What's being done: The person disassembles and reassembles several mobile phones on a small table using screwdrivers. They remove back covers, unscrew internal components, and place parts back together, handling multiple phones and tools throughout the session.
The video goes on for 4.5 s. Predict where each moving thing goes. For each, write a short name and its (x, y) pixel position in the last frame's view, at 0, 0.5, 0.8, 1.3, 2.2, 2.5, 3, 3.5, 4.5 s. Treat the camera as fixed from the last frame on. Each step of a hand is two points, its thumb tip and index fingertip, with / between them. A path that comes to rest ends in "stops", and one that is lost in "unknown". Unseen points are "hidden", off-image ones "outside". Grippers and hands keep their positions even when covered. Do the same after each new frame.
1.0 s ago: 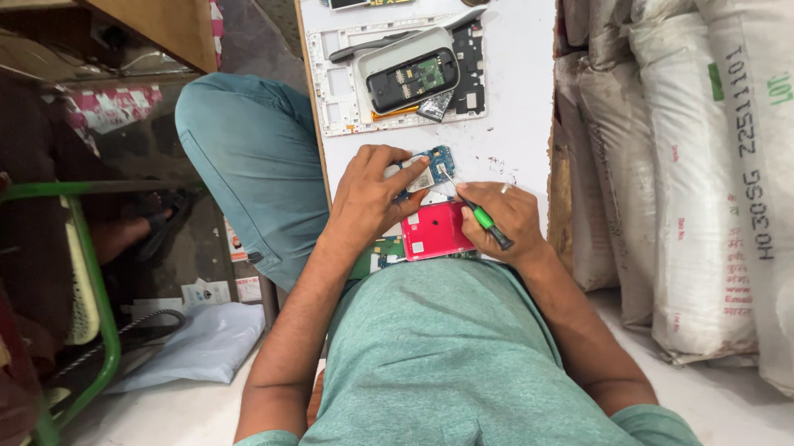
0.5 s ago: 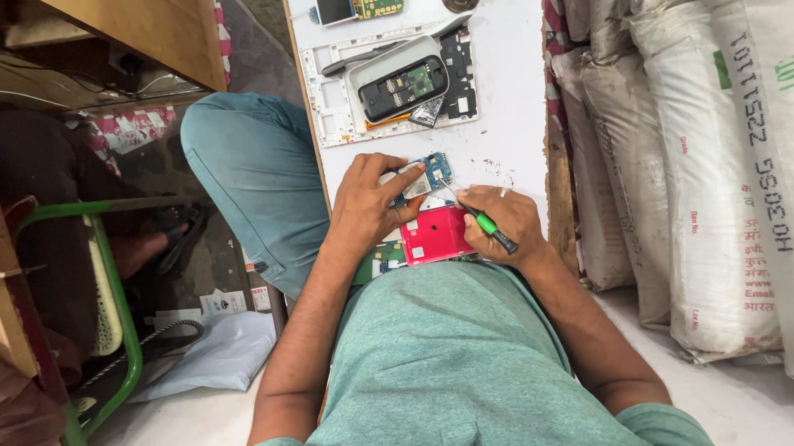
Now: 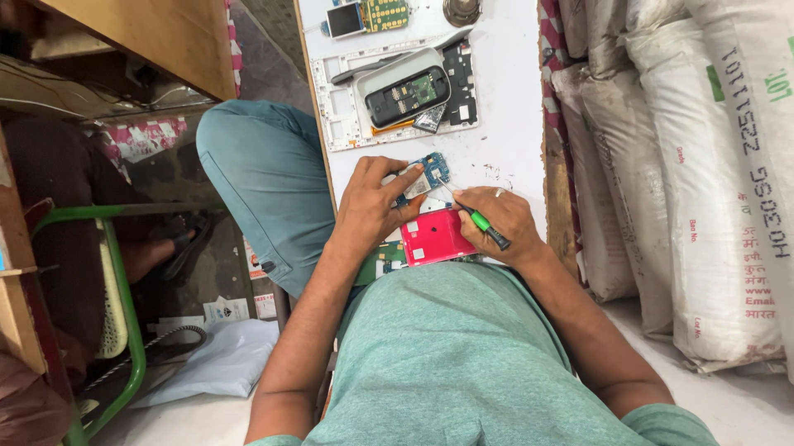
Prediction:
green and black screwdriver: (479, 221) (475, 215) (478, 215) (477, 210) (502, 185) (532, 166) (530, 178) (508, 211) (559, 147)
blue phone circuit board: (418, 180) (417, 174) (418, 172) (416, 172) (415, 170) (413, 167) (418, 162) (407, 164) (407, 164)
left hand: (418, 200)/(420, 166) (413, 189)/(417, 162) (426, 194)/(420, 161) (422, 192)/(418, 161) (424, 189)/(417, 158) (423, 186)/(415, 152) (421, 188)/(424, 160) (313, 444)/(380, 348) (392, 189)/(338, 143)
right hand: (460, 212)/(459, 197) (457, 208)/(455, 191) (459, 207)/(458, 188) (458, 204)/(453, 186) (475, 175)/(485, 159) (505, 157)/(510, 145) (508, 171)/(501, 158) (481, 236)/(482, 200) (532, 150)/(544, 136)

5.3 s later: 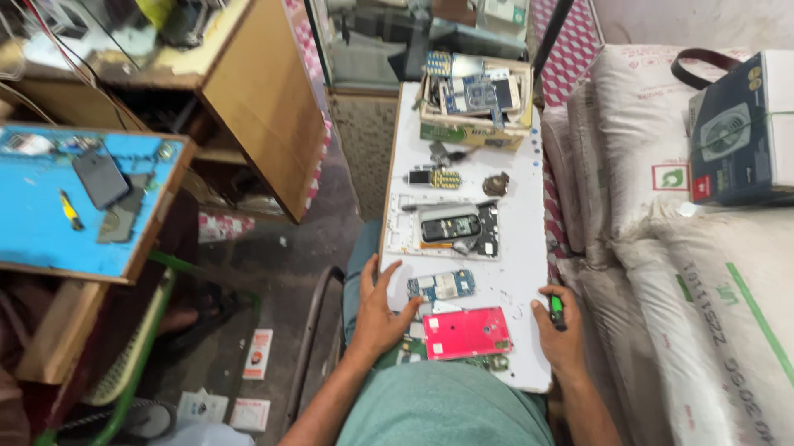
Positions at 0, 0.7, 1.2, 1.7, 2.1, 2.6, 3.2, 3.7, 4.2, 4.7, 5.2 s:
green and black screwdriver: (556, 304) (554, 301) (516, 332) (488, 330) (487, 325) (511, 311) (512, 316) (501, 317) (500, 314) (524, 300) (511, 302)
red phone back cover: (466, 333) (466, 333) (466, 333) (466, 333) (466, 333) (466, 333) (466, 333) (466, 333) (461, 321) stops
left hand: (420, 300)/(397, 262) (418, 299)/(401, 261) (422, 302)/(403, 262) (422, 296)/(411, 271) (422, 297)/(411, 272) (445, 317)/(440, 280) (452, 320)/(446, 285) (445, 313)/(447, 285) (439, 308)/(444, 283) (426, 313)/(442, 281) (455, 343)/(446, 288)
right hand: (533, 302)/(541, 292) (530, 296)/(541, 287) (491, 320)/(497, 313) (460, 336)/(468, 316) (465, 328)/(470, 311) (489, 306)/(487, 294) (492, 307)/(489, 296) (481, 306)/(479, 296) (480, 304)/(480, 293) (504, 288)/(504, 274) (491, 293)/(490, 282)

